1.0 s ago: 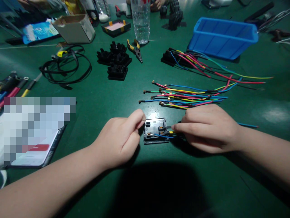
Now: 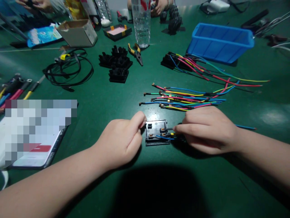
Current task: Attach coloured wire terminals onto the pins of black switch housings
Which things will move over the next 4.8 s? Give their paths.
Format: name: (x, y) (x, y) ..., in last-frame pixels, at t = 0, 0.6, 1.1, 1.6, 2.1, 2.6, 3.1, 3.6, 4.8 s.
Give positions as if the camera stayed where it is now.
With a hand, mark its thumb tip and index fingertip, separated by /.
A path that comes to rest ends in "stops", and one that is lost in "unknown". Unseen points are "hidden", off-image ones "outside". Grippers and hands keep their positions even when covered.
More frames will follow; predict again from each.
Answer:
black switch housing with wires: (157, 133) (161, 139) (161, 136) (161, 132) stops
right hand: (185, 135)/(176, 134) (183, 136)/(178, 135) (182, 131)/(179, 132) (183, 121)/(182, 124) (189, 106)/(188, 108) (187, 106)/(186, 110) (186, 107)/(184, 111) (183, 108)/(184, 114) (182, 110)/(182, 114)

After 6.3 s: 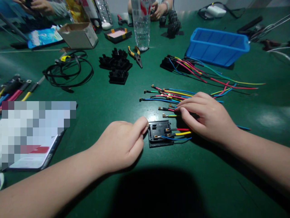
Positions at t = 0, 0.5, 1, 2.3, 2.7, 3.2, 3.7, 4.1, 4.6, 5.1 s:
blue wire with brass terminal: hidden hidden hidden (197, 110) (188, 112) (174, 123) (173, 123) (173, 123) (173, 125) (175, 127)
green wire with brass terminal: (174, 116) (174, 112) (172, 109) hidden hidden hidden hidden hidden hidden hidden
left hand: (141, 135)/(142, 137) (141, 135)/(142, 137) (141, 135)/(142, 137) (145, 132)/(144, 133) (145, 130)/(144, 131) (143, 126)/(142, 127) (144, 128)/(142, 128) stops
right hand: (180, 112)/(177, 116) (181, 113)/(179, 118) (180, 114)/(177, 117) (196, 121)/(188, 120) (190, 123)/(179, 122) (180, 133)/(174, 130) (176, 139)/(173, 130) (176, 139)/(173, 130) (176, 138)/(174, 131) (177, 141)/(177, 135)

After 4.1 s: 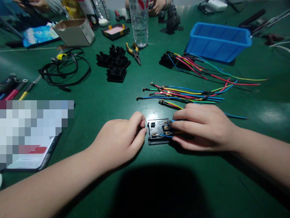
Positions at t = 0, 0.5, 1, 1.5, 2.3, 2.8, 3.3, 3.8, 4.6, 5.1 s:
right hand: (175, 137)/(172, 128) (175, 136)/(174, 130) (176, 139)/(177, 134) (181, 136)/(176, 131) stops

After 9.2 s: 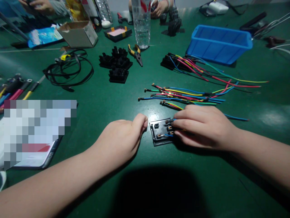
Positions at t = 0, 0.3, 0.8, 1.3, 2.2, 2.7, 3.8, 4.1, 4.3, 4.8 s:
blue wire with brass terminal: (173, 120) (173, 119) (173, 120) (173, 120) (173, 120) (168, 121) (169, 125) stops
left hand: (141, 129)/(143, 126) (142, 128)/(143, 127) (144, 128)/(144, 127) (145, 127)/(143, 129) (151, 132)/(154, 124) (152, 135)/(158, 126) (151, 137)/(162, 125) (150, 137)/(162, 129) (150, 137)/(163, 129) (150, 137)/(160, 130)
right hand: (177, 132)/(173, 128) (177, 132)/(173, 128) (177, 132)/(173, 128) (177, 132)/(173, 128) (178, 133)/(172, 128) (176, 136)/(168, 129) (179, 147)/(167, 134) (178, 147)/(167, 136) (179, 143)/(165, 134) (179, 139)/(165, 131)

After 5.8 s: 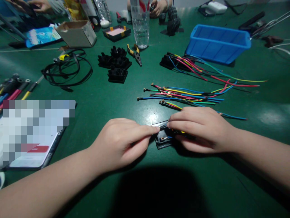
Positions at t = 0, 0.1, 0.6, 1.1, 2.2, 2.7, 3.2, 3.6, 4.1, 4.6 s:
right hand: (179, 136)/(167, 130) (178, 137)/(167, 130) (178, 136)/(167, 128) (179, 137)/(166, 129) (177, 135)/(166, 126) (179, 134)/(165, 128) (177, 138)/(165, 128) (174, 139)/(168, 124) stops

